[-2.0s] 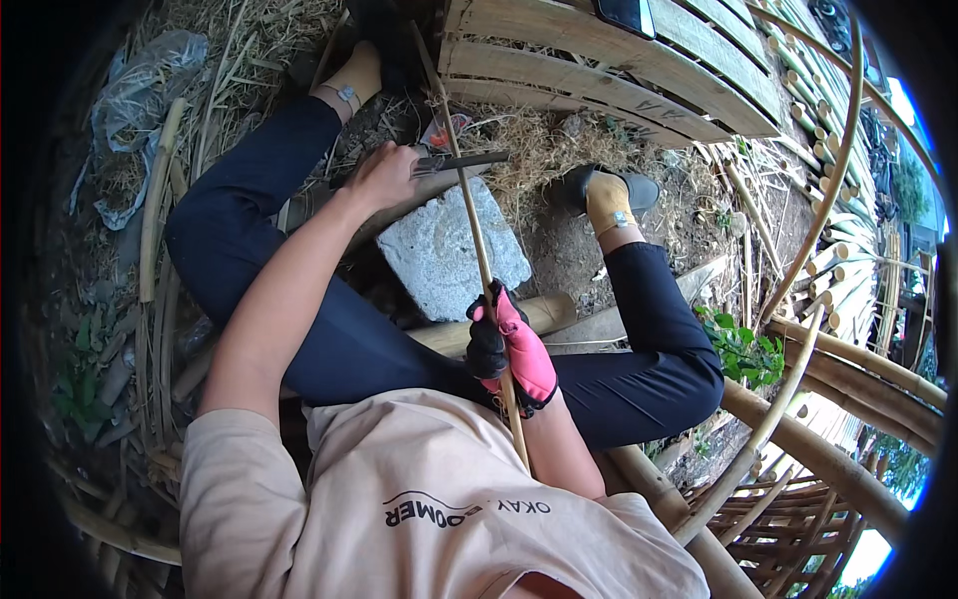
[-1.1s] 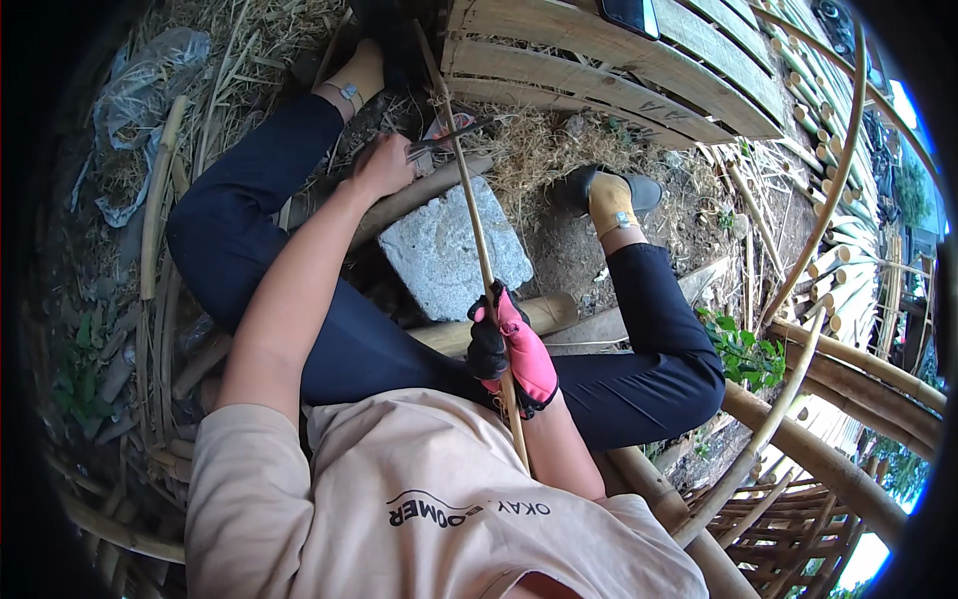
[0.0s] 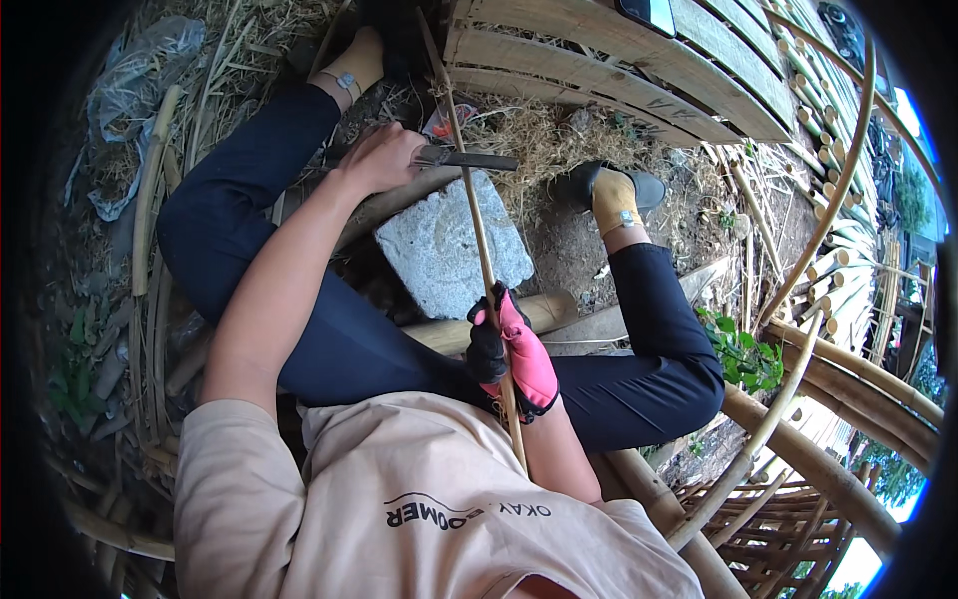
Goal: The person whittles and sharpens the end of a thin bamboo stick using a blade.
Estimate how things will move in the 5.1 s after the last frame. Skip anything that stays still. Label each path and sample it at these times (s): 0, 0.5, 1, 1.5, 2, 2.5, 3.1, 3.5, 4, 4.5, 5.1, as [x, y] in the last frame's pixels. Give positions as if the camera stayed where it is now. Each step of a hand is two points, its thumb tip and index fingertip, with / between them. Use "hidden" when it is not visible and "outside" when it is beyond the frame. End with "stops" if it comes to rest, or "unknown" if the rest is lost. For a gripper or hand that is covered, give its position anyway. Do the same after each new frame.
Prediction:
dark metal knife: [446, 156] [433, 143] [428, 127] [429, 116] [433, 120] [426, 119] [428, 118] [411, 122] [433, 134] [416, 115] [439, 127]
left hand: [415, 160]/[408, 154] [410, 157]/[404, 157] [406, 145]/[400, 142] [405, 138]/[400, 139] [401, 134]/[398, 128] [406, 139]/[401, 134] [407, 139]/[397, 132] [390, 140]/[385, 137] [394, 140]/[387, 134] [390, 134]/[383, 127] [399, 138]/[396, 129]
right hand: [506, 307]/[480, 316] [504, 302]/[477, 316] [503, 304]/[475, 318] [501, 305]/[477, 318] [504, 303]/[479, 319] [495, 304]/[471, 318] [513, 290]/[484, 315] [526, 292]/[499, 317] [529, 294]/[501, 319] [524, 296]/[493, 322] [524, 310]/[501, 327]

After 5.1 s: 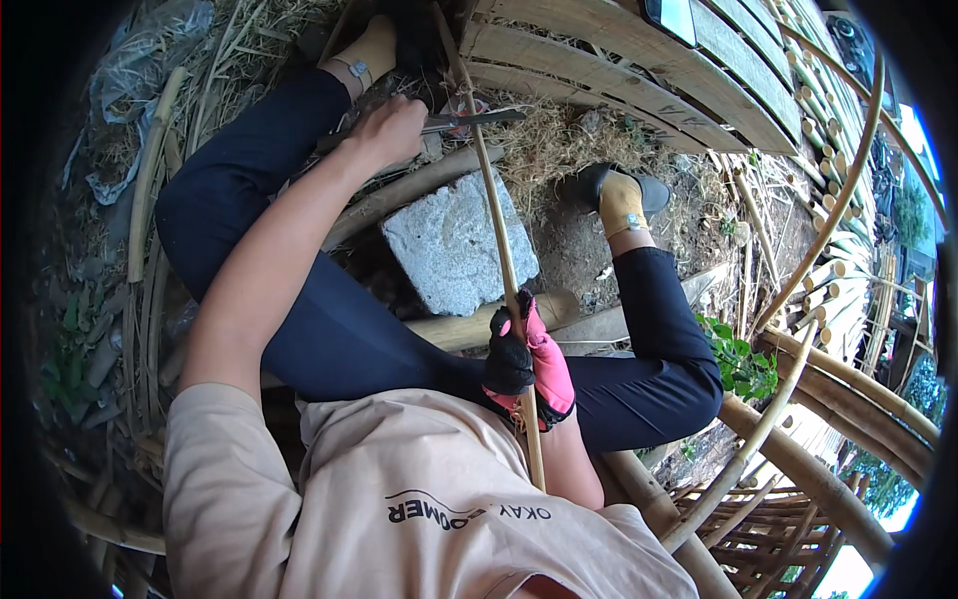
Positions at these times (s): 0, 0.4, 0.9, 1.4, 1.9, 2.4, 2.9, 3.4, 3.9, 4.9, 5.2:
thin bamboo stick: [501, 240] [503, 242] [497, 244] [494, 244] [490, 239] [494, 240] [481, 240] [488, 243] [477, 233] [472, 253] [474, 246]
dark metal knife: [451, 121] [463, 150] [467, 250] [461, 246] [445, 227] [435, 185] [414, 167] [436, 205] [424, 213] [428, 242] [413, 172]
left hand: [409, 130]/[407, 121] [422, 153]/[421, 145] [428, 252]/[423, 251] [421, 243]/[417, 240] [407, 223]/[407, 219] [403, 203]/[396, 196] [385, 182]/[380, 179] [408, 214]/[400, 208] [404, 226]/[385, 222] [421, 244]/[404, 246] [400, 199]/[391, 204]
right hand: [532, 310]/[509, 326] [531, 315]/[507, 329] [523, 311]/[496, 326] [519, 323]/[492, 324] [517, 326]/[488, 324] [516, 308]/[484, 324] [474, 321]/[482, 318] [479, 320]/[503, 315] [469, 327]/[498, 297] [452, 353]/[495, 308] [470, 342]/[494, 302]

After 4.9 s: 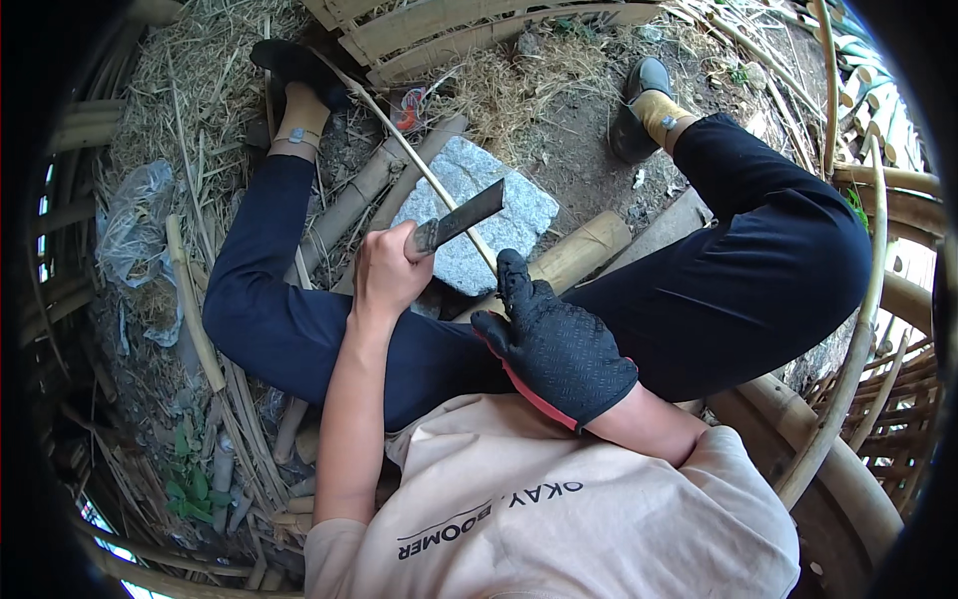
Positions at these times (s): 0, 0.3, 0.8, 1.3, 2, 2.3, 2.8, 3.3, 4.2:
thin bamboo stick: [463, 222] [464, 215] [468, 206] [458, 210] [428, 193] [437, 197] [452, 197] [464, 199] [454, 199]
dark metal knife: [433, 234] [392, 182] [411, 192] [424, 217] [420, 227] [417, 226] [419, 216] [429, 216] [409, 196]
left hand: [427, 239]/[412, 248] [393, 210]/[391, 218] [401, 210]/[395, 221] [419, 229]/[409, 234] [419, 237]/[409, 239] [415, 231]/[406, 241] [412, 225]/[403, 233] [421, 227]/[409, 236] [399, 208]/[393, 219]
right hand: [486, 327]/[518, 264] [504, 309]/[515, 259] [506, 297]/[515, 259] [484, 316]/[517, 247] [457, 335]/[494, 255] [467, 335]/[500, 261] [498, 306]/[517, 248] [519, 305]/[523, 258] [494, 308]/[515, 253]

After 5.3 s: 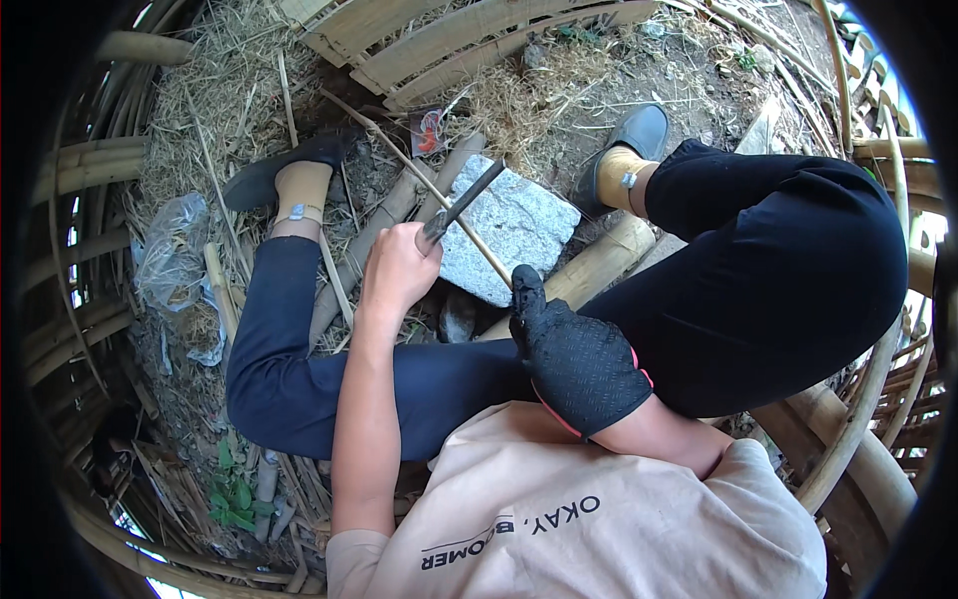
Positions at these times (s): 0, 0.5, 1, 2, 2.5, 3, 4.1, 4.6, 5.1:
thin bamboo stick: [467, 231] [464, 227] [457, 234] [459, 240] [456, 247] [457, 243] [463, 249] stops
dark metal knife: [440, 223] [446, 228] [443, 240] [439, 262] [420, 274] [426, 269] [441, 283] [454, 287] [417, 261]
left hand: [436, 235]/[421, 247] [447, 240]/[431, 247] [439, 254]/[429, 259] [426, 270]/[418, 273] [409, 294]/[394, 291] [431, 282]/[406, 280] [436, 288]/[412, 294] [432, 295]/[422, 298] [400, 274]/[390, 271]
right hand: [531, 339]/[534, 278] [544, 338]/[527, 271] [540, 341]/[528, 279] [524, 343]/[529, 285] [498, 357]/[519, 290] [497, 357]/[522, 289] [498, 360]/[521, 291] stops

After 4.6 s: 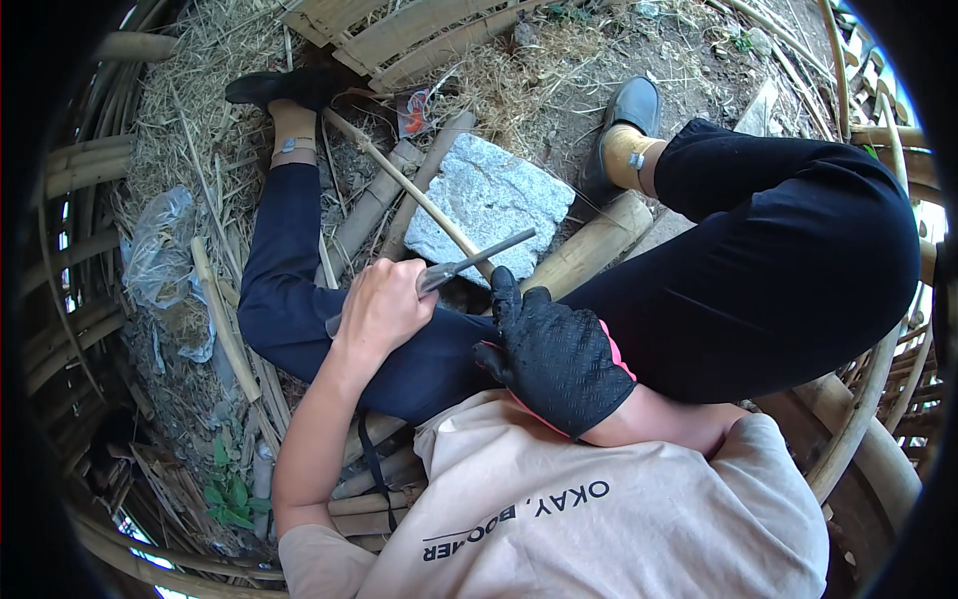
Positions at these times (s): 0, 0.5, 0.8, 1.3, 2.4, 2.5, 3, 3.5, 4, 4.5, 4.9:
dark metal knife: [442, 273] [403, 247] [403, 235] [426, 257] [393, 251] [398, 251] [386, 237] [375, 205] [443, 270] [397, 221] [390, 225]
left hand: [419, 281]/[408, 285] [385, 261]/[375, 258] [377, 247]/[369, 247] [401, 268]/[393, 264] [369, 255]/[361, 253] [380, 259]/[372, 259] [371, 246]/[364, 242] [362, 222]/[353, 216] [428, 279]/[414, 283] [382, 233]/[375, 237] [376, 236]/[368, 239]

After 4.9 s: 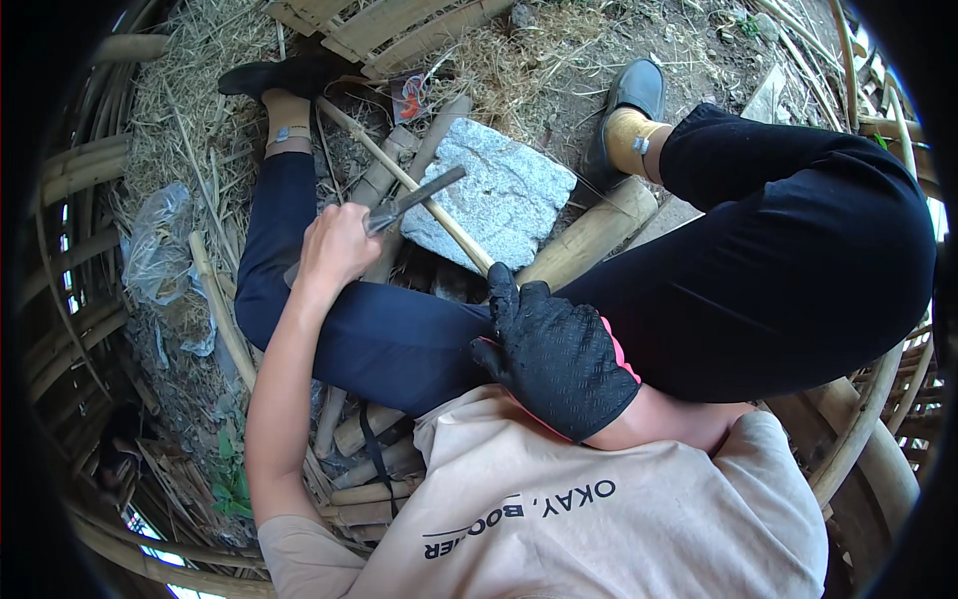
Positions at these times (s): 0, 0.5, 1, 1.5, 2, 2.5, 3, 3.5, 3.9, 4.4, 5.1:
thin bamboo stick: [448, 222] [443, 223] [448, 224] [440, 222] [438, 222] [445, 224] [444, 226] [444, 224] [435, 223] [430, 219] [416, 221]
dark metal knife: [385, 216] [374, 204] [411, 246] [361, 199] [349, 182] [428, 250] [362, 206] [410, 245] [357, 197] [425, 252] [416, 217]
left hand: [370, 227]/[363, 231] [362, 218]/[355, 220] [391, 259]/[383, 265] [350, 216]/[346, 219] [342, 202]/[335, 201] [408, 258]/[396, 265] [352, 223]/[345, 224] [391, 259]/[384, 262] [345, 216]/[340, 219] [411, 260]/[403, 263] [424, 218]/[414, 216]
right hand: [483, 344]/[504, 274] [488, 345]/[506, 277] [487, 346]/[505, 276] [487, 346]/[504, 278] [486, 344]/[506, 276] [487, 348]/[504, 279] [487, 347]/[505, 280] [487, 349]/[504, 279] [487, 350]/[507, 278] [470, 333]/[503, 276] [458, 323]/[502, 285]

